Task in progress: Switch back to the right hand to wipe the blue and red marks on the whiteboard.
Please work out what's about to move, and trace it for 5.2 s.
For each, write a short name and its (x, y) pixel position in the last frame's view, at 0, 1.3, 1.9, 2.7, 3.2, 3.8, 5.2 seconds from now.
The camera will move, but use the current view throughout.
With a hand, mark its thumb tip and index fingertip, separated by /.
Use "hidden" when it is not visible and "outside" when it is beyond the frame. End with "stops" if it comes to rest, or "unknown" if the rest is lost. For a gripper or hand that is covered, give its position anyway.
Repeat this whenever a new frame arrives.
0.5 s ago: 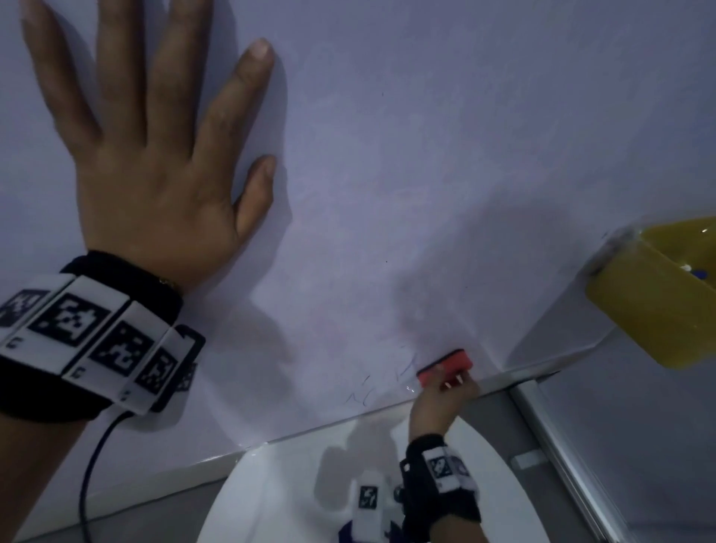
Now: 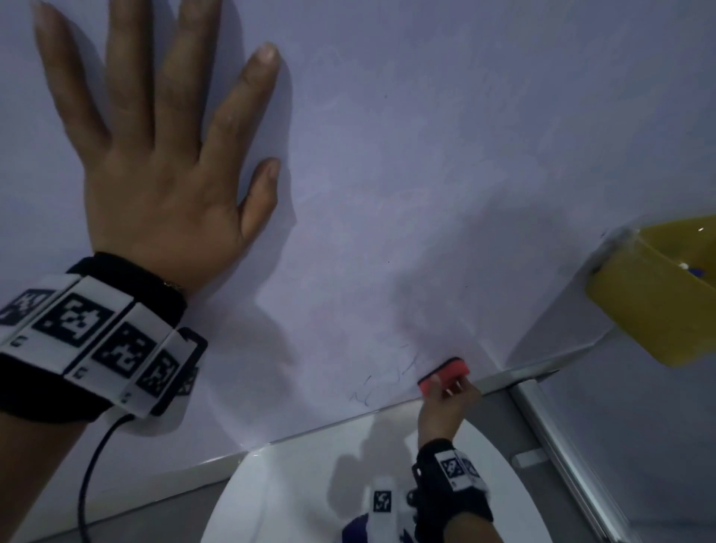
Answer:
red whiteboard eraser: (443, 376) (405, 369) (418, 388) (388, 382) (417, 392) (371, 407) (378, 400)
right hand: (437, 379)/(454, 376) (391, 371)/(415, 371) (410, 383)/(429, 384) (374, 382)/(399, 385) (415, 387)/(419, 394) (365, 404)/(377, 411) (374, 391)/(385, 399)

